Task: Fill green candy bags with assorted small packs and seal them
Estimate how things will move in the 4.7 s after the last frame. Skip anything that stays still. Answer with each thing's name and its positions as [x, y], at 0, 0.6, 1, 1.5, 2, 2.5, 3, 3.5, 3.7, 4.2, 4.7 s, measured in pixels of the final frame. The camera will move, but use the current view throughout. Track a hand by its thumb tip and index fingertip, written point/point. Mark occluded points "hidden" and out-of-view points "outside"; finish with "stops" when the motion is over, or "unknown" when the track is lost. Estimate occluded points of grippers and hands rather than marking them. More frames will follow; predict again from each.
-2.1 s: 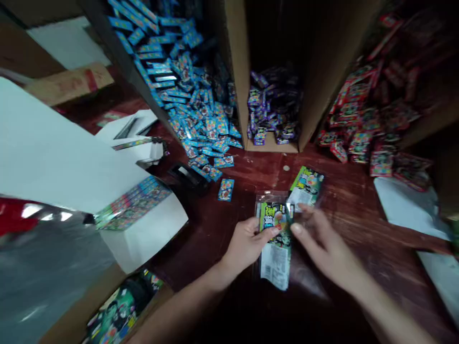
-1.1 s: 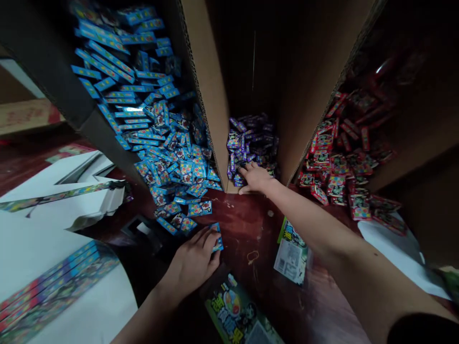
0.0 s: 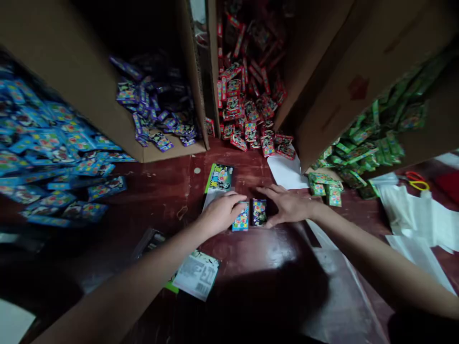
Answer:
small blue candy pack: hidden hidden hidden [169, 205] [260, 252] [252, 248] stops
small purple candy pack: hidden hidden hidden [216, 176] [288, 254] [280, 241] [278, 237] stops
small blue candy pack: hidden hidden hidden hidden hidden hidden hidden [157, 206] [225, 250] [275, 301] [269, 300]
small purple candy pack: hidden hidden hidden hidden hidden hidden hidden [216, 158] [294, 210] [341, 280] [309, 315]
small purple candy pack: hidden hidden hidden hidden hidden hidden hidden hidden [283, 211] [343, 291] [349, 287]
left hand: [245, 207]/[247, 197] [266, 231]/[251, 194] [128, 194]/[131, 182] [177, 198]/[170, 190] [263, 264]/[255, 236] [220, 258]/[216, 230] [98, 216]/[113, 209] [159, 210]/[166, 189] [214, 248]/[228, 224] [275, 333]/[299, 320] [270, 329]/[276, 307]

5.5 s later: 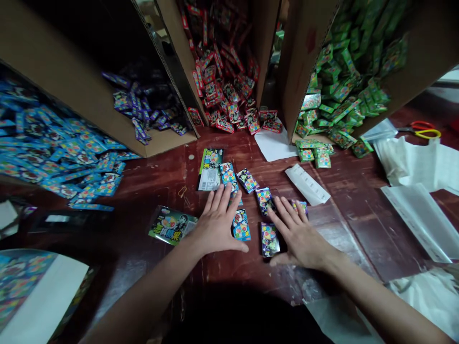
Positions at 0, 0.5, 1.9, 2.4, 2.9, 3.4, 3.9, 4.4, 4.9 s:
green candy bag: [176, 227] [176, 227] [176, 227] [176, 227] [176, 227] [204, 258] [225, 266] [239, 257] [243, 259]
small purple candy pack: [247, 181] [237, 164] stops
small blue candy pack: [236, 196] [233, 189] stops
small purple candy pack: [265, 200] [244, 184] stops
small blue candy pack: [241, 226] [236, 214] stops
small purple candy pack: [270, 240] [250, 210] [251, 207] stops
small purple candy pack: [300, 207] [300, 207] [277, 237] [276, 230] [268, 256] [270, 271] [282, 274] [287, 263] [284, 249]
small blue candy pack: hidden hidden hidden [248, 250] [255, 257] [256, 261] [264, 267] [270, 256] hidden
left hand: [245, 249]/[240, 196] [240, 236]/[236, 183] [114, 190]/[93, 183] [251, 252]/[253, 233] [255, 279]/[253, 236] [203, 275]/[209, 237] [225, 286]/[230, 249] [240, 278]/[242, 240] [238, 275]/[245, 237]
right hand: [272, 263]/[268, 211] [252, 230]/[243, 184] [287, 246]/[284, 218] [277, 250]/[266, 225] [271, 277]/[264, 223] [261, 281]/[252, 243] [272, 289]/[262, 252] [288, 296]/[277, 238] [281, 294]/[273, 247]

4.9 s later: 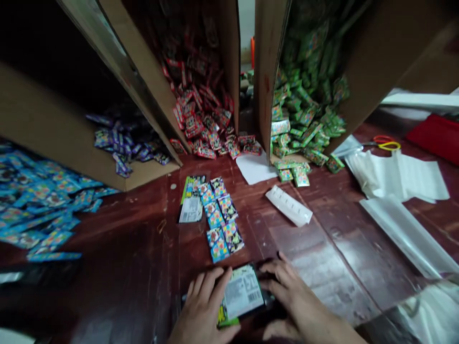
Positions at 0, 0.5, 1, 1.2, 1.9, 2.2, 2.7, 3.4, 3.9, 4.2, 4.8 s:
green candy bag: [231, 298] [227, 299] [223, 300] [223, 300] [223, 300] [223, 300] [235, 288] [236, 287] [245, 290] [246, 288] [254, 285]
small red candy pack: hidden hidden [243, 160] [289, 232] [295, 267] [300, 274] [293, 269] [281, 284] [278, 287] hidden hidden
small green candy pack: hidden [285, 165] [324, 210] [336, 249] [316, 265] [321, 268] [310, 273] [298, 289] [290, 284] [288, 284] [284, 276]
left hand: [224, 321]/[230, 272] [238, 152]/[234, 134] [248, 171]/[244, 145] [286, 241]/[292, 203] [296, 283]/[299, 238] [299, 283]/[304, 239] [247, 324]/[248, 266] [239, 312]/[246, 268] [247, 319]/[256, 274] [249, 319]/[256, 272] [257, 309]/[257, 264]
right hand: [271, 343]/[259, 282] [287, 169]/[288, 154] [332, 213]/[330, 194] [343, 250]/[351, 248] [332, 264]/[332, 244] [323, 293]/[324, 240] [307, 295]/[295, 253] [293, 310]/[282, 269] [298, 327]/[279, 261] [305, 311]/[288, 273] [299, 302]/[281, 258]

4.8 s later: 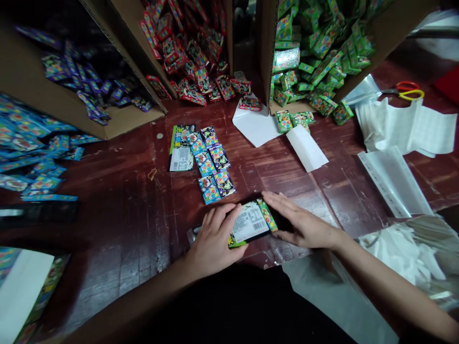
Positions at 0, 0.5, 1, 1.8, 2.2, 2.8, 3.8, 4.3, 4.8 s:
green candy bag: [240, 225] [242, 229] [236, 230] [238, 233] [241, 227] [251, 215] [251, 215] [249, 218] [248, 224]
white sticker sheet: [307, 148] [307, 148] [307, 148] [307, 148] [307, 148] [298, 171] [289, 186] [275, 179] [282, 156]
left hand: [241, 240]/[242, 206] [237, 210]/[235, 189] [222, 198]/[222, 198] [234, 197]/[233, 197] [236, 198]/[236, 196] [279, 170]/[269, 133] [278, 158]/[276, 171] [255, 173]/[254, 158] [261, 198]/[262, 183]
right hand: [278, 235]/[266, 200] [254, 202]/[249, 191] [253, 202]/[261, 189] [251, 199]/[253, 199] [258, 204]/[255, 200] [321, 166]/[314, 165] [285, 156]/[285, 133] [311, 169]/[322, 135] [295, 167]/[308, 136]

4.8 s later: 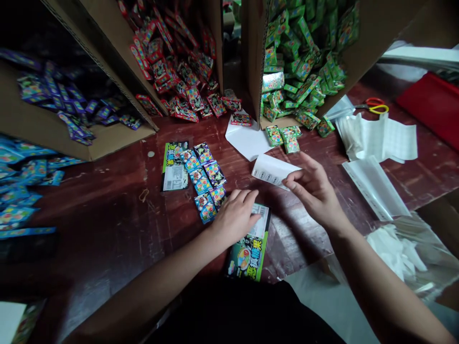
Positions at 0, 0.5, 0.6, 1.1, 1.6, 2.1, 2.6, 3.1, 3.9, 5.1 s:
green candy bag: [249, 244] [250, 251] [249, 251] [231, 257] [225, 231] [223, 273] [214, 281] [213, 293] [202, 294] outside
left hand: [260, 215]/[259, 199] [251, 215]/[256, 213] [251, 217]/[253, 214] [226, 229]/[223, 221] [197, 258]/[192, 238] [215, 256]/[212, 232] [199, 240]/[199, 225] [205, 247]/[207, 246] [192, 259]/[194, 255] outside
right hand: [290, 185]/[299, 155] [265, 217]/[258, 187] [261, 216]/[259, 182] [249, 222]/[244, 188] [250, 211]/[271, 182] [236, 245]/[239, 206] [230, 244]/[248, 202] [224, 245]/[239, 196] [204, 253]/[202, 251] outside

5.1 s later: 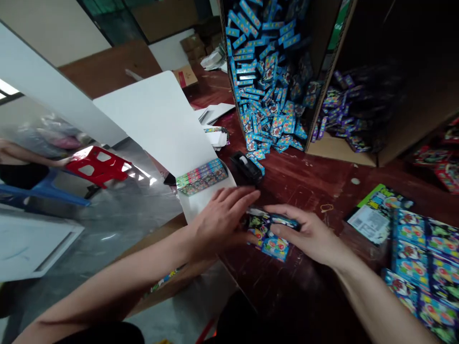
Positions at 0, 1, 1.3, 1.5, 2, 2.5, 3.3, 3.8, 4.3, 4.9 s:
green candy bag: [377, 214] [309, 226] [314, 248] [335, 273] outside hidden [398, 266] [416, 309] outside [372, 332]
left hand: [261, 245]/[263, 201] [282, 210]/[278, 202] [331, 244]/[322, 234] [352, 262]/[345, 253] unknown
right hand: [271, 229]/[262, 213] [294, 278]/[301, 241] [299, 306]/[300, 272] [343, 288]/[344, 262] outside unknown

